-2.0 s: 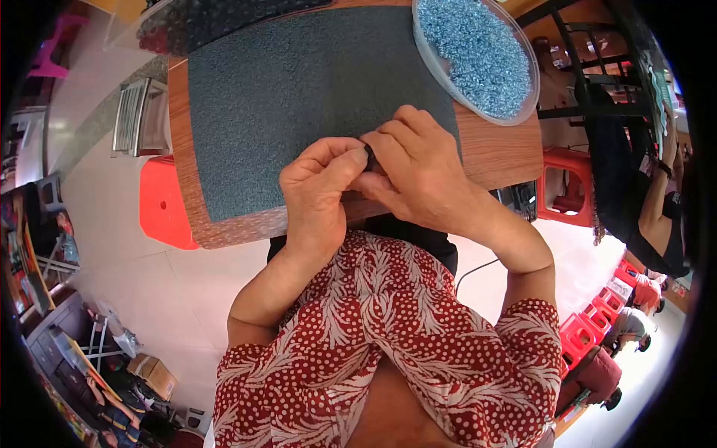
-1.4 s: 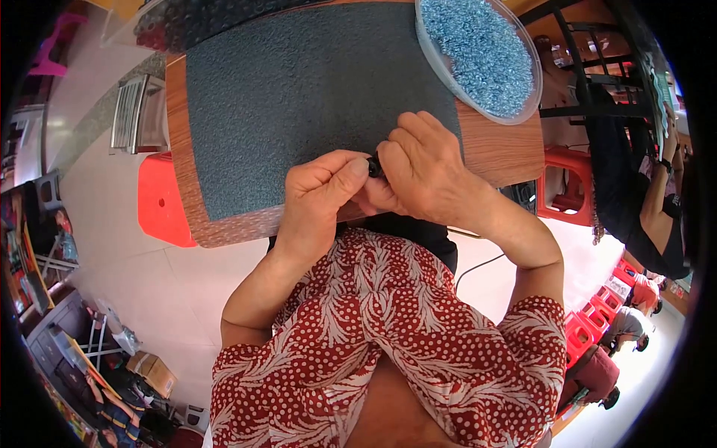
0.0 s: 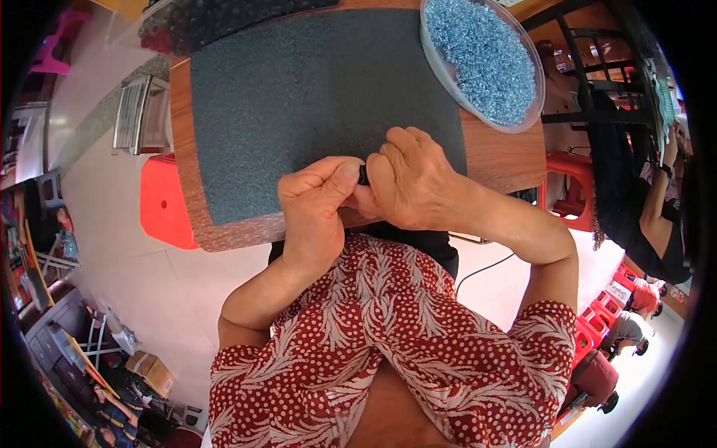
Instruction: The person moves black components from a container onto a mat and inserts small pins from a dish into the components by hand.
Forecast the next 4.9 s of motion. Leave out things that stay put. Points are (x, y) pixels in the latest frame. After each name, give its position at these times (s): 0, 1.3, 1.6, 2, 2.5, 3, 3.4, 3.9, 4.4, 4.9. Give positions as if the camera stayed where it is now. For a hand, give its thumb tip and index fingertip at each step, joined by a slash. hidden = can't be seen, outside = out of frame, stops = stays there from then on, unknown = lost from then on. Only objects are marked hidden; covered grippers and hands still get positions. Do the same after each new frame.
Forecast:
bunch of black plastic components: hidden hidden hidden outside outside outside outside (364, 8) (353, 61) (344, 17)
left hand: (351, 164)/(371, 163) outside outside outside outside unknown
right hand: (367, 184)/(392, 180) outside outside outside outside unknown

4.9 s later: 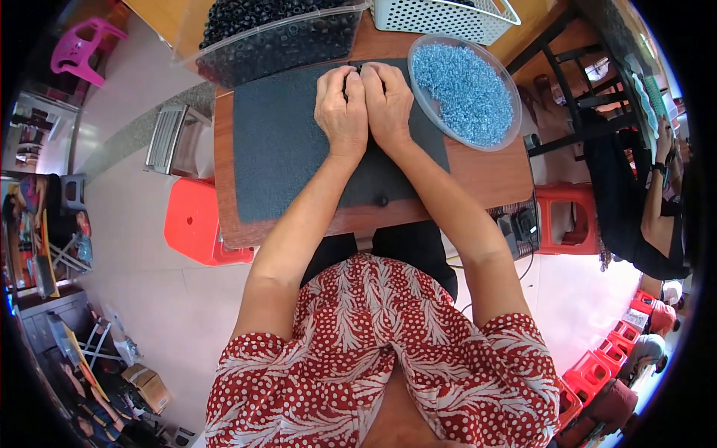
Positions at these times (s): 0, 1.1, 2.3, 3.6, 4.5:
bunch of black plastic components: (357, 69) (357, 130) (358, 106) stops
black round plastic shell: hidden hidden hidden (326, 137) (307, 140)
left hand: (352, 73)/(353, 68) (352, 98)/(351, 66) (329, 239)/(340, 227) (318, 143)/(324, 130) (304, 141)/(302, 133)
right hand: (367, 71)/(365, 69) (355, 85)/(358, 70) (360, 122)/(366, 92) (426, 144)/(425, 134) (421, 163)/(419, 153)

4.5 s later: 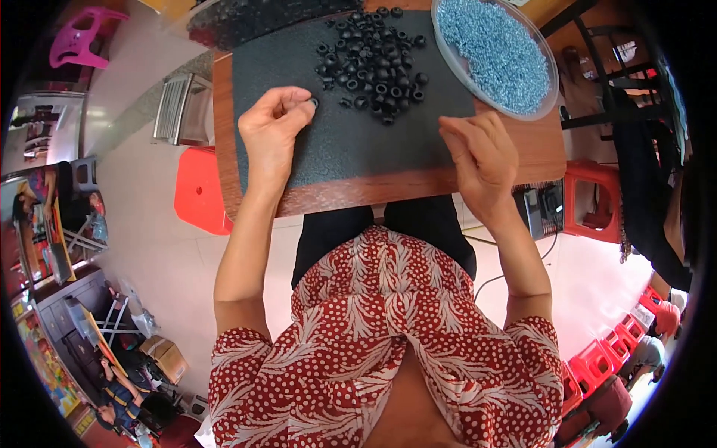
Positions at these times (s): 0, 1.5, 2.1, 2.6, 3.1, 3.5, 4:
black round plastic shell: (313, 103) (380, 122) (382, 128) (377, 149) (370, 156) (371, 154) (375, 125)
left hand: (309, 105)/(307, 96) (364, 114)/(384, 109) (377, 124)/(388, 117) (374, 149)/(381, 140) (366, 153)/(373, 143) (367, 154)/(373, 142) (372, 125)/(378, 114)
right hand: (451, 133)/(449, 120) (395, 117)/(397, 117) (428, 102)/(432, 103) (468, 53)/(452, 42) (468, 63)/(463, 57) (455, 64)/(462, 63) (422, 133)/(431, 125)

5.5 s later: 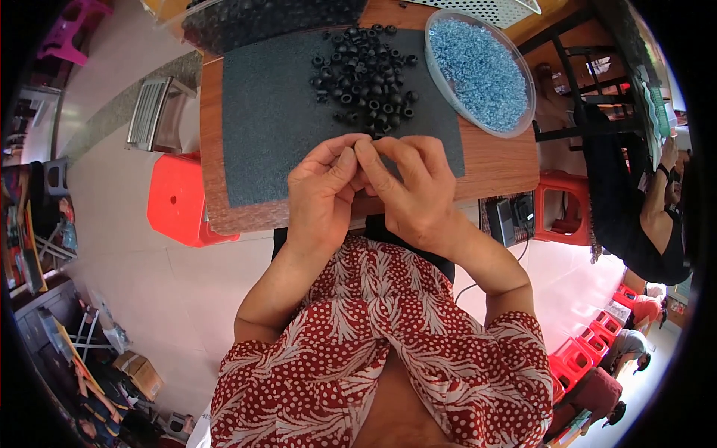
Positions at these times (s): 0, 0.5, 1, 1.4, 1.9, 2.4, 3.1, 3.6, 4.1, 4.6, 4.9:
black round plastic shell: hidden (322, 156) (323, 155) (348, 139) (356, 143) (365, 147) (372, 150) (373, 153) (374, 155) stops
black plastic ring insert: hidden hidden hidden hidden hidden (385, 143) (392, 147) (387, 150) (387, 152) (386, 155) (386, 158)
small metal spring pin: hidden (323, 155) (324, 153) (339, 148) (358, 142) (367, 146) (375, 149) hidden hidden hidden hidden
left hand: (345, 143)/(359, 133) (312, 154)/(327, 145) (309, 153)/(324, 144) (337, 139)/(353, 131) (346, 138)/(361, 130) (352, 144)/(366, 135) (365, 152)/(375, 136) (371, 156)/(375, 140) (374, 162)/(374, 141) (374, 162)/(373, 143) (376, 165)/(374, 148)
right hand: (387, 183)/(365, 141) (357, 123)/(349, 110) (344, 125)/(341, 118) (354, 146)/(364, 136) (374, 162)/(378, 142) (390, 152)/(389, 139) (401, 151)/(400, 136) (396, 150)/(398, 141) (398, 151)/(400, 145) (395, 159)/(401, 151) (392, 161)/(398, 153)

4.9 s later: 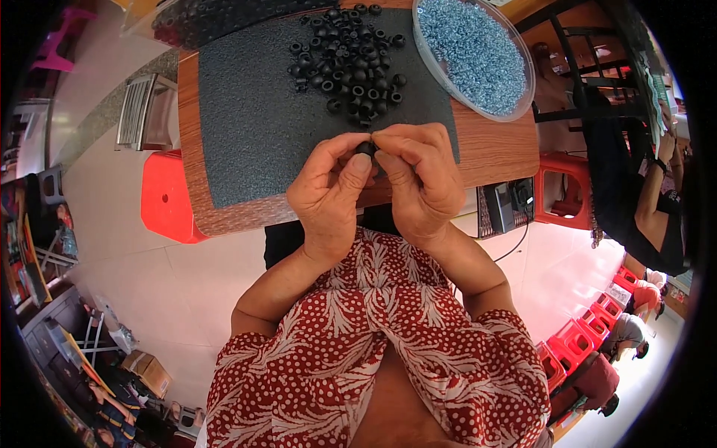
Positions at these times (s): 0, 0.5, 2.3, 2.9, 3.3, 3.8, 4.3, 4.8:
black round plastic shell: (365, 149) (370, 150) (367, 149) (366, 149) (373, 150) (370, 143) (378, 153) (378, 159)
left hand: (366, 156)/(362, 137) (365, 152)/(369, 134) (367, 154)/(368, 134) (365, 152)/(368, 135) (364, 147)/(370, 141) (358, 139)/(364, 136) (365, 140)/(374, 140) (362, 149)/(383, 169)
right hand: (382, 150)/(388, 142) (386, 150)/(388, 139) (388, 151)/(392, 134) (390, 151)/(387, 139) (389, 154)/(386, 143) (368, 165)/(379, 125) (378, 162)/(398, 154) (380, 166)/(407, 163)

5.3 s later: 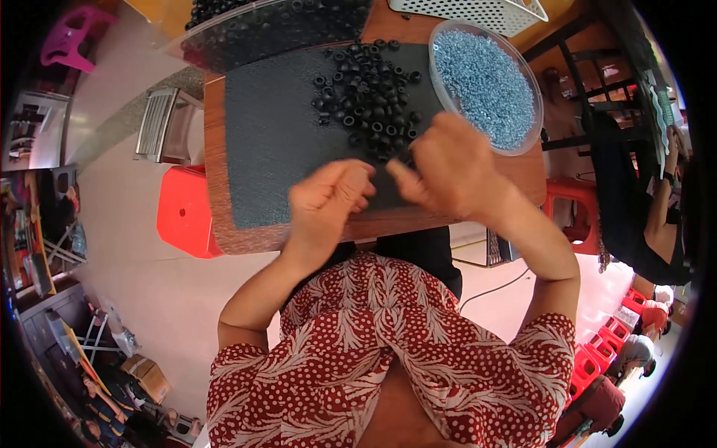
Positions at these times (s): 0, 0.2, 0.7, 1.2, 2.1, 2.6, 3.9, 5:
black round plastic shell: (460, 58) (483, 9) hidden hidden hidden hidden hidden hidden
black round plastic shell: hidden hidden hidden (344, 133) (364, 170) (374, 188) (370, 188) hidden
small metal spring pin: hidden hidden hidden hidden hidden hidden (428, 101) (354, 151)
left hand: (361, 170)/(370, 174) (302, 135)/(301, 122) (329, 100)/(328, 88) (331, 122)/(337, 117) (357, 157)/(365, 147) (370, 184)/(377, 177) (364, 183)/(370, 173) (330, 152)/(327, 148)
right hand: (399, 172)/(426, 170) (467, 13)/(481, 12) outside (372, 135)/(367, 113) (385, 172)/(374, 153) (462, 82)/(444, 71) (443, 108)/(449, 103) (386, 137)/(376, 125)

